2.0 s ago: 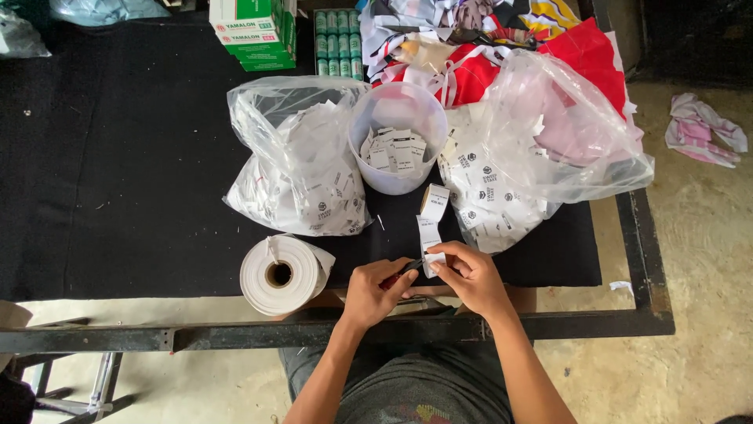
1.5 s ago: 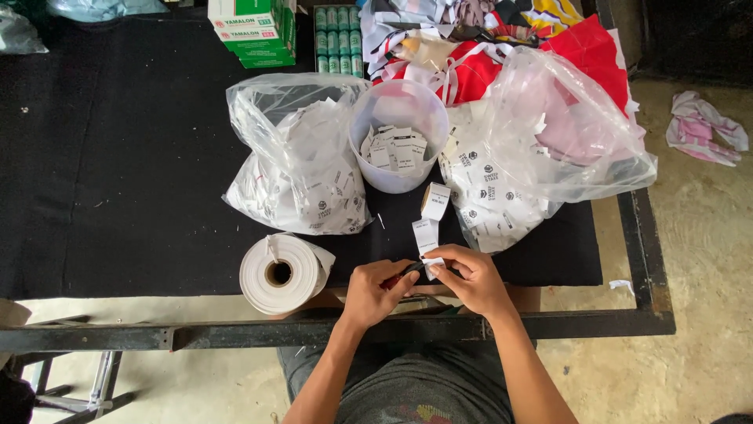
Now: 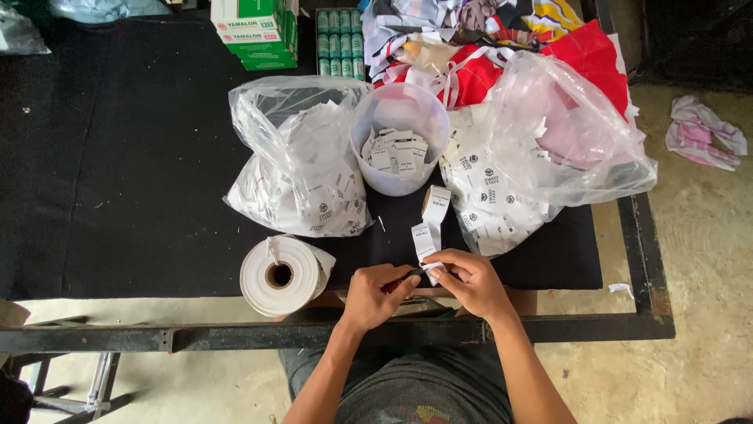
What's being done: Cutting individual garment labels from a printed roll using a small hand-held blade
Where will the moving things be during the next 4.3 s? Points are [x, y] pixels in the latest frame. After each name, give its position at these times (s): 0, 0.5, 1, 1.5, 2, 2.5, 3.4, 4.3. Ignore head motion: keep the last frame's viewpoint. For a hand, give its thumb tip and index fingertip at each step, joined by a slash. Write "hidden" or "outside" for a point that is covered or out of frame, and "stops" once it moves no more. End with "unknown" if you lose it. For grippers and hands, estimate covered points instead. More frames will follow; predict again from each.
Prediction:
right hand: [431, 268]/[421, 262] [430, 269]/[421, 261] [429, 269]/[420, 262] [429, 269]/[420, 262] [429, 271]/[419, 262] [429, 271]/[420, 261] [434, 265]/[424, 243] [434, 262]/[426, 236]

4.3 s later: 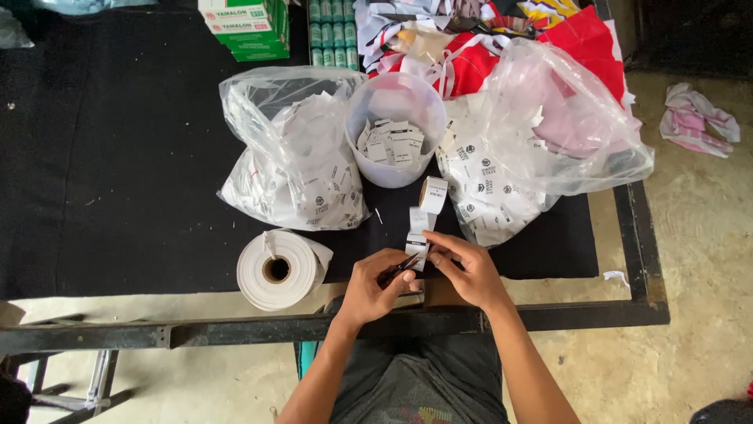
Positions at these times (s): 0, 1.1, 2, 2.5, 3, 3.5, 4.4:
black and red thread snips: [397, 270] [405, 278] [448, 263] [446, 258] [440, 262] [439, 257] [436, 265]
left hand: [415, 270]/[416, 263] [400, 277]/[412, 261] [404, 257]/[406, 250] [404, 262]/[410, 248] [405, 263]/[411, 249] [406, 259]/[412, 252] [410, 258]/[412, 249]
right hand: [432, 254]/[423, 228] [402, 289]/[407, 301] [435, 267]/[427, 243] [429, 257]/[424, 242] [421, 264]/[418, 250] [419, 258]/[413, 245] [419, 265]/[413, 256]

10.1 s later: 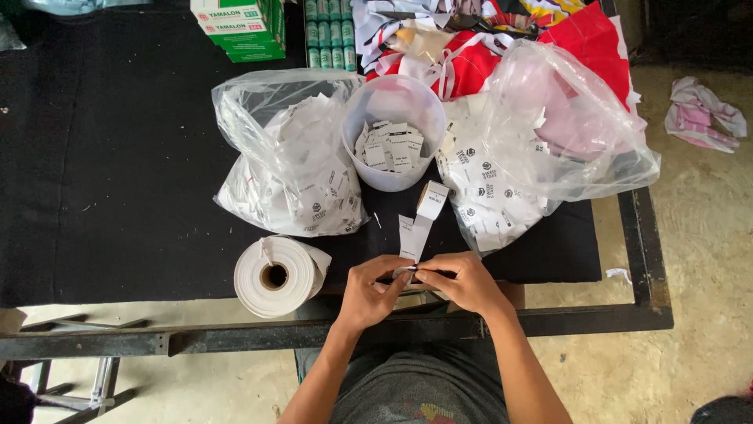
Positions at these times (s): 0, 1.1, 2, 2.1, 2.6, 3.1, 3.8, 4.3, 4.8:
black and red thread snips: [439, 272] [440, 273] [440, 274] [440, 273] [440, 272] [439, 269] [443, 266] [452, 273] [432, 287]
white printed garment label piece: hidden hidden hidden hidden hidden hidden [401, 240] [396, 272] [401, 278]
left hand: [406, 272]/[415, 261] [409, 272]/[418, 262] [409, 272]/[419, 261] [409, 273]/[419, 262] [411, 274]/[419, 262] [409, 271]/[416, 252] [392, 263]/[402, 260] [387, 285]/[395, 283] [393, 275]/[403, 267]
right hand: [418, 271]/[409, 268] [419, 272]/[409, 267] [419, 271]/[410, 264] [419, 272]/[410, 264] [418, 272]/[410, 266] [419, 268]/[411, 256] [419, 268]/[414, 257] [421, 270]/[418, 255] [409, 296]/[414, 294]

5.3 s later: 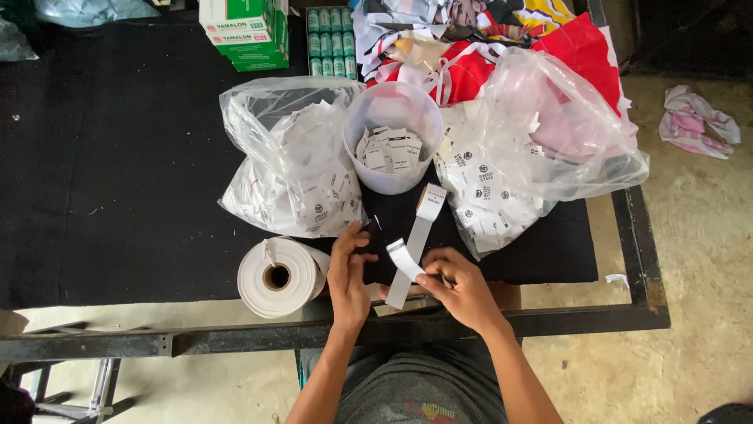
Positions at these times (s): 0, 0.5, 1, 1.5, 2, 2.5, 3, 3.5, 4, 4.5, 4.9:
black and red thread snips: [445, 279] [432, 277] [426, 288] [427, 288] [442, 279] [455, 277] [464, 274] [459, 274] stops
white printed garment label piece: [405, 260] [395, 257] [389, 273] [390, 268] [394, 261] [405, 264] [410, 242] [385, 141] [401, 147] [398, 144] hidden
left hand: [349, 251]/[367, 240] [405, 267]/[402, 278] [395, 262]/[405, 269] [387, 258]/[391, 274] [378, 253]/[384, 263] [381, 260]/[387, 261] [384, 252]/[390, 251] [364, 117]/[381, 113] [389, 130]/[404, 136] [377, 125]/[382, 130] [397, 143]/[417, 146]
right hand: [418, 277]/[425, 282] [400, 275]/[404, 290] [396, 285]/[401, 301] [392, 290]/[400, 302] [420, 270]/[415, 279] [434, 267]/[425, 273] [446, 262]/[436, 257] [440, 260]/[430, 254] [437, 263]/[428, 255] stops

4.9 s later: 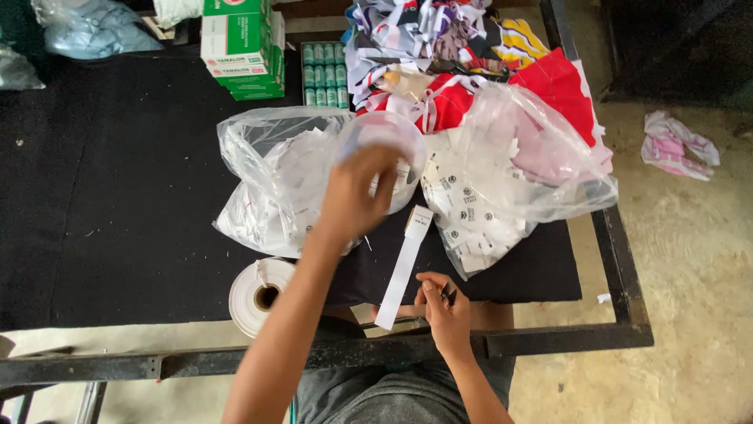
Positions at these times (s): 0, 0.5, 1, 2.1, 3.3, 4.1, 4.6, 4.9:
black and red thread snips: [447, 296] [442, 293] [424, 296] [429, 248] [431, 249] [422, 292] [433, 281] [439, 271]
left hand: [385, 169]/[403, 172] [363, 317]/[373, 317] [379, 323]/[390, 309] [379, 339]/[387, 337] [373, 341]/[380, 327] [392, 297]/[397, 288] [399, 304]/[393, 279] [397, 303]/[396, 283]
right hand: [428, 283]/[416, 279] [423, 284]/[411, 282] [407, 297]/[404, 282] [425, 260]/[430, 241] [422, 258]/[429, 241] [402, 296]/[405, 307] [408, 282]/[414, 288] [414, 269]/[416, 273]

